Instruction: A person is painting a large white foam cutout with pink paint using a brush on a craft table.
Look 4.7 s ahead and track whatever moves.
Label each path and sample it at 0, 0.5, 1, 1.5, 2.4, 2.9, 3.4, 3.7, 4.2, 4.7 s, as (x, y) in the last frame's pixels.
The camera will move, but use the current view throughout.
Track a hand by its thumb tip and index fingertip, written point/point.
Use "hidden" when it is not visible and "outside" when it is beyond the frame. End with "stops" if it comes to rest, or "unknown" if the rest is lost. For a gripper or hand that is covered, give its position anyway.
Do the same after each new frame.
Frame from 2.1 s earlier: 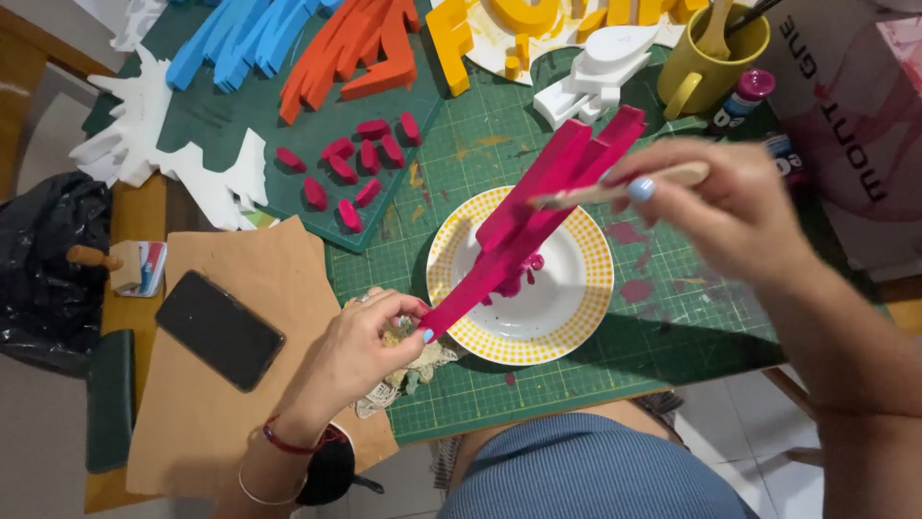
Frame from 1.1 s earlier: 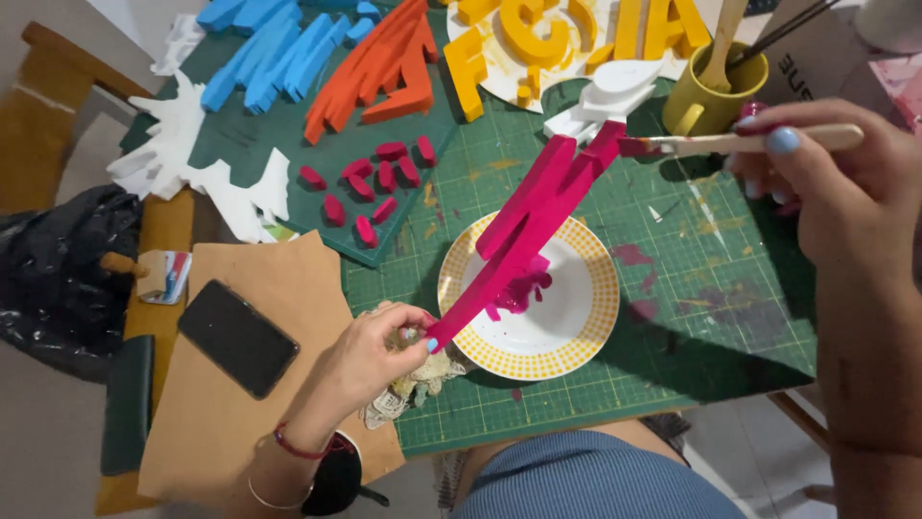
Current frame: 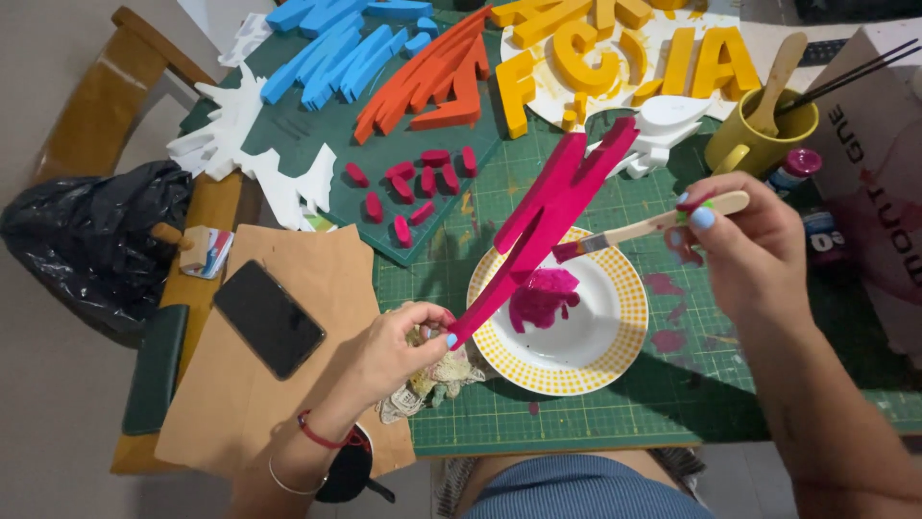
pink zigzag foam piece: (547, 219) (549, 223) (550, 222) (550, 220) (560, 222) (550, 223) (559, 234) (557, 243) stops
wooden-handled paintbrush: (648, 226) (648, 222) (645, 226) (645, 224) (630, 230) (709, 178) (645, 225) (711, 181) (792, 141) (683, 210)
right hand: (701, 213)/(690, 207) (696, 210)/(678, 202) (691, 214)/(673, 206) (693, 213)/(674, 205) (670, 217)/(653, 214) (754, 168)/(743, 162) (678, 222)/(664, 210) (750, 169)/(738, 163) (849, 127)/(836, 122) (721, 198)/(709, 191)

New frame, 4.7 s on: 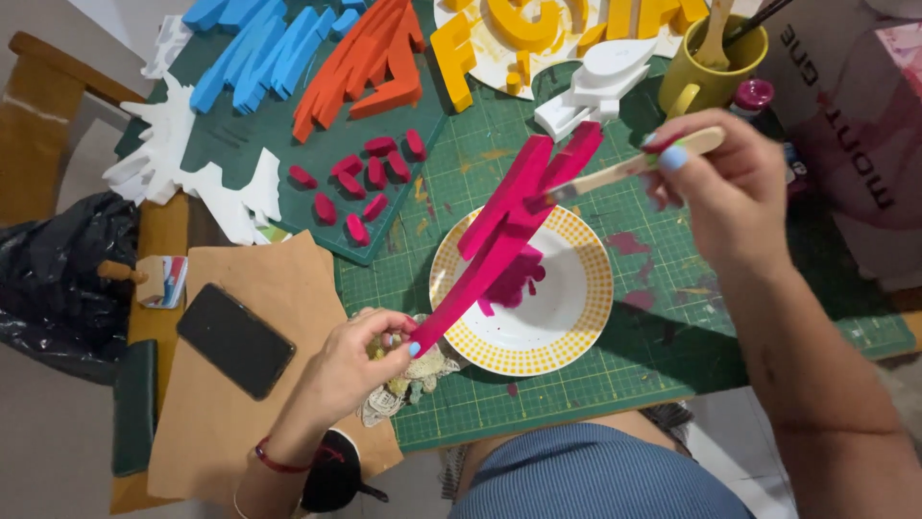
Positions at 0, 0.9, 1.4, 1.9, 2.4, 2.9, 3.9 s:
pink zigzag foam piece: (511, 223) (522, 227) (521, 231) (505, 206) (487, 197) (489, 149) (214, 167)
wooden-handled paintbrush: (627, 169) (553, 228) (676, 106) (536, 261) (665, 130) (485, 305) (536, 234)
left hand: (409, 348)/(414, 337) (415, 348)/(422, 341) (413, 354)/(420, 342) (413, 348)/(415, 329) (407, 342)/(408, 325) (425, 311)/(422, 295) (243, 300)/(251, 287)
right hand: (663, 151)/(650, 145) (584, 220)/(571, 213) (715, 86)/(709, 83) (559, 253)/(546, 247) (693, 119)/(692, 110) (505, 367)/(492, 348) (567, 258)/(562, 252)

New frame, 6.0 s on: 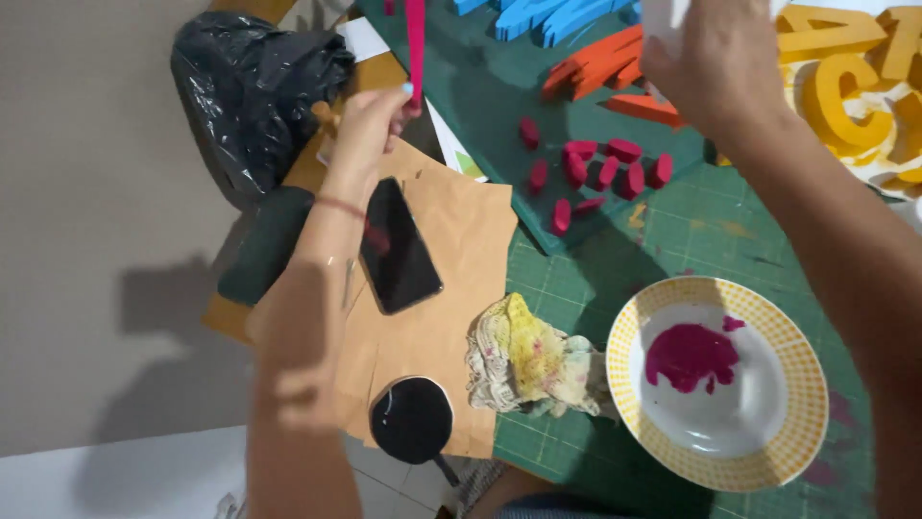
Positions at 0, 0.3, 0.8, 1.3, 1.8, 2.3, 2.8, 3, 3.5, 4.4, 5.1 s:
pink zigzag foam piece: (415, 26) (430, 18) (439, 37) (445, 34) (443, 29) (437, 41) (438, 42) (436, 41) (437, 48) stops
wooden-handled paintbrush: hidden hidden hidden outside outside outside outside outside outside (853, 149) (718, 215)
large white foam cutout: (666, 26) (799, 59) (881, 92) (858, 98) (850, 104) (829, 107) (805, 109) (800, 108) (790, 108) (607, 111) (530, 134)
left hand: (408, 88)/(420, 97) (437, 76)/(443, 91) (452, 87)/(450, 106) (460, 97)/(439, 110) (454, 95)/(431, 106) (443, 96)/(432, 112) (439, 91)/(438, 100) (440, 89)/(434, 99) (445, 80)/(435, 75) (564, 284)/(583, 240) (555, 385)/(576, 313)
right hand: (663, 28)/outside (776, 116)/outside (866, 202)/outside (865, 226)/outside (858, 237)/outside (851, 244)/outside (823, 251)/(896, 140) (823, 242)/(892, 143) (818, 246)/(883, 142) (700, 317)/(767, 204) (796, 432)/(687, 227)

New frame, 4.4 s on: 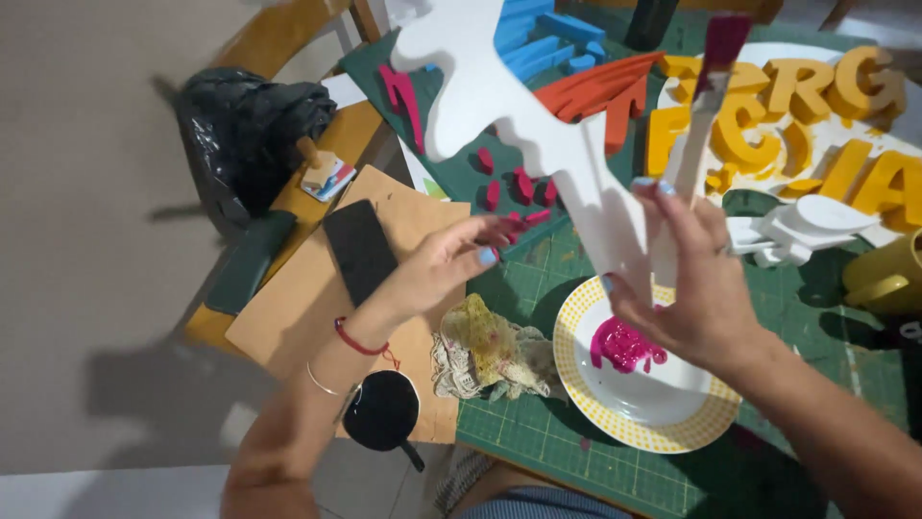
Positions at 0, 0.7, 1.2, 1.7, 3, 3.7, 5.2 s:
wooden-handled paintbrush: (697, 141) (564, 163) (439, 161) (437, 87) (433, 147) stops
large white foam cutout: (521, 123) (442, 120) (367, 127) (168, 195) (169, 230) stops
left hand: (496, 255)/(516, 227) (485, 327)/(507, 278) (425, 322)/(437, 273) (299, 324)/(290, 285) (296, 334)/(286, 302) stops
right hand: (614, 286)/(648, 188) (622, 301)/(559, 183) (493, 289)/(446, 179) (458, 99)/(445, 94) (430, 149)/(423, 147) (432, 149)/(425, 142) (431, 156)/(423, 150)

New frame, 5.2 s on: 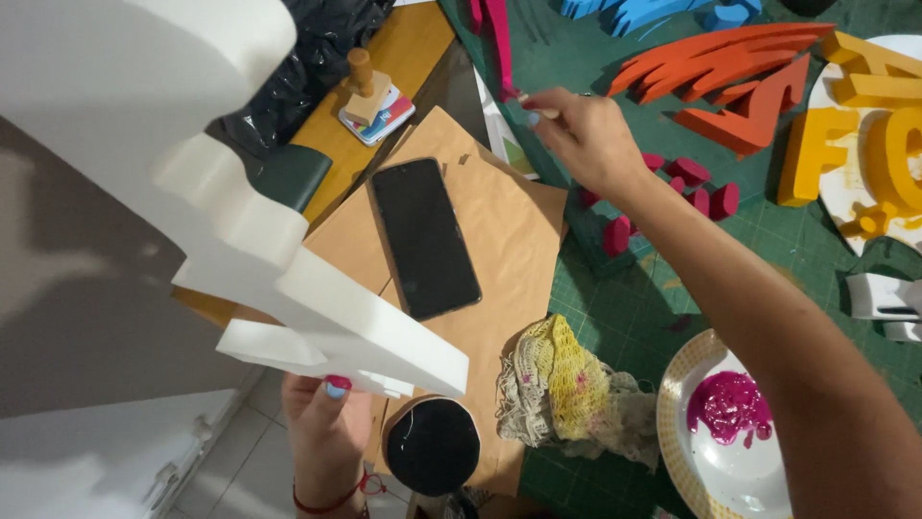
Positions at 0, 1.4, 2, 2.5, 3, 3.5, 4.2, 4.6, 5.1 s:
wooden-handled paintbrush: (542, 110) (745, 157) outside outside outside outside outside outside outside
large white foam cutout: (170, 180) (201, 164) (669, 180) outside (835, 218) (834, 266) (914, 285) outside outside
left hand: (347, 367)/(332, 303) (371, 370)/(341, 297) (572, 301)/(550, 227) (826, 288)/(810, 239) (738, 271)/(726, 238) (767, 289)/(754, 246) (743, 275)/(724, 235) (744, 266)/(729, 236) (775, 305)/(764, 266)
right hand: (538, 116)/(525, 103) (675, 167)/(653, 139) outside outside outside/(912, 456) (893, 473)/(873, 474) (840, 474)/(836, 465) (869, 478)/(863, 463) (857, 467)/(849, 453)

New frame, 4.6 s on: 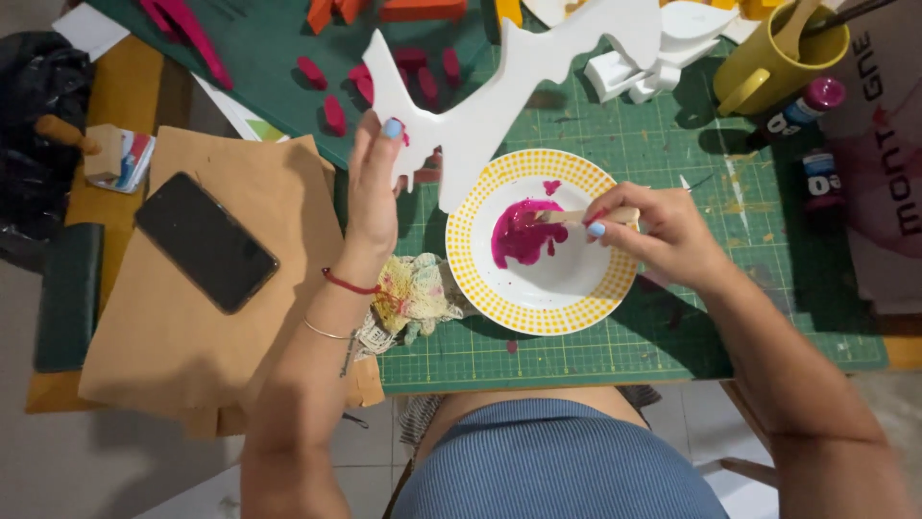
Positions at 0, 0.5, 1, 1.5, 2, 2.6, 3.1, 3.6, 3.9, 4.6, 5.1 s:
wooden-handled paintbrush: (576, 216) (559, 228) (584, 239) (621, 255) (621, 255) (621, 255) (621, 255) (621, 255) (621, 255) (621, 220) (605, 206)
large white foam cutout: (545, 50) (532, 2) outside (625, 28) (666, 45) (668, 46) outside (455, 118) (440, 107) (395, 101) (404, 123)
left hand: (389, 122)/(398, 103) (426, 139)/(423, 112) (409, 130)/(409, 105) (389, 124)/(394, 111) (415, 141)/(427, 114) (391, 131)/(396, 84) (405, 139)/(407, 89) (442, 171)/(439, 101) (406, 164)/(417, 117) (345, 152)/(329, 115) (350, 147)/(332, 105)
right hand: (592, 229)/(588, 220) (584, 226)/(578, 219) (592, 223)/(581, 213) (634, 183)/(626, 166) (847, 10)/outside (830, 23)/(811, 22) (815, 32)/(773, 38) (558, 165)/(543, 134) (556, 215)/(547, 167) (609, 237)/(605, 209) (615, 217)/(621, 204)

